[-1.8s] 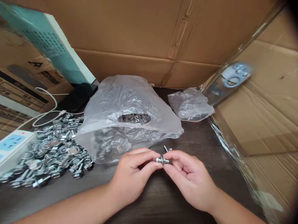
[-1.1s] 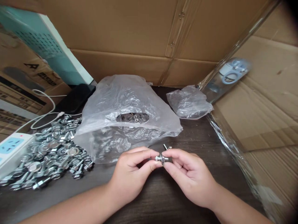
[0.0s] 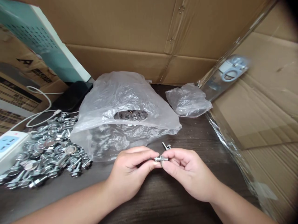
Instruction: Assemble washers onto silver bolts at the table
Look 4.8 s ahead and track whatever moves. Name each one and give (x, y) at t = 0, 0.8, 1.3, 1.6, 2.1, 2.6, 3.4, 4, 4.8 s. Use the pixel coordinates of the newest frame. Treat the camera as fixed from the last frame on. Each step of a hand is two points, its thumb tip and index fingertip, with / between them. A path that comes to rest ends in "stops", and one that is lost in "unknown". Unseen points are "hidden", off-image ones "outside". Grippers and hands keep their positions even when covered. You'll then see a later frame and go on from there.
left hand: (160, 161)/(165, 164) (161, 163)/(164, 164) (160, 162)/(164, 161) (162, 168)/(166, 165) (160, 163)/(163, 160) (161, 166)/(167, 164) stops
right hand: (161, 161)/(160, 166) (163, 162)/(162, 163) (165, 161)/(162, 159) (163, 162)/(162, 168) (164, 165)/(160, 158) (165, 156)/(170, 172) (163, 159)/(162, 169) (163, 163)/(160, 163) (164, 165)/(160, 163)

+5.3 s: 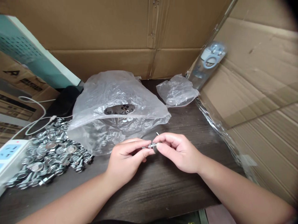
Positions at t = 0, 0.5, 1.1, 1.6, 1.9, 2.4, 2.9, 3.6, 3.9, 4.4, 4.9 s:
right hand: (157, 146)/(153, 148) (156, 146)/(163, 159) (155, 149)/(152, 149) (158, 142)/(155, 150) (155, 151)/(153, 149) (158, 141)/(166, 154) (154, 152)/(154, 151) (155, 150)/(153, 146) (155, 151)/(156, 155) (156, 151)/(153, 147) (156, 144)/(168, 158)

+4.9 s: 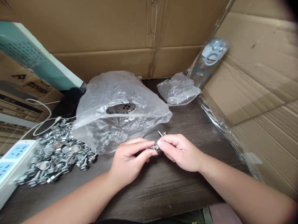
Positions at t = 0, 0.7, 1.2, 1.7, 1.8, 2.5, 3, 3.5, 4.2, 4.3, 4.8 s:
right hand: (158, 142)/(169, 156) (156, 146)/(157, 155) (156, 147)/(153, 145) (157, 140)/(166, 154) (158, 139)/(165, 152) (156, 144)/(163, 156) (156, 145)/(155, 147) (157, 148)/(159, 154) (157, 148)/(158, 155) (157, 148)/(157, 154) (159, 145)/(157, 152)

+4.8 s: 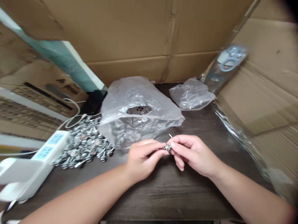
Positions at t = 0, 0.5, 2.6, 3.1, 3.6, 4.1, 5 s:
silver bolt with washer: (168, 148) (165, 153) hidden hidden (168, 141) (172, 144) (168, 154)
left hand: (167, 152)/(171, 150) (174, 161)/(170, 153) unknown
right hand: (171, 145)/(169, 153) (169, 151)/(167, 153) (185, 127)/(186, 138) (179, 131)/(180, 140) (171, 141)/(166, 139) (172, 141)/(169, 146) (141, 128)/(145, 130)

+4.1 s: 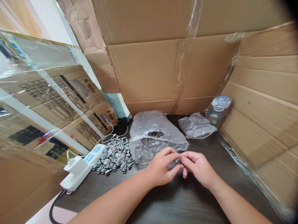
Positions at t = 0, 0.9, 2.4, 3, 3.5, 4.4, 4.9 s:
silver bolt with washer: (179, 161) (174, 161) (166, 151) (166, 153) stops
left hand: (181, 165)/(183, 160) (172, 162)/(176, 162) (166, 150)/(166, 149) stops
right hand: (179, 158)/(177, 163) (156, 148)/(159, 150) (168, 147)/(168, 146) (166, 149)/(165, 147) stops

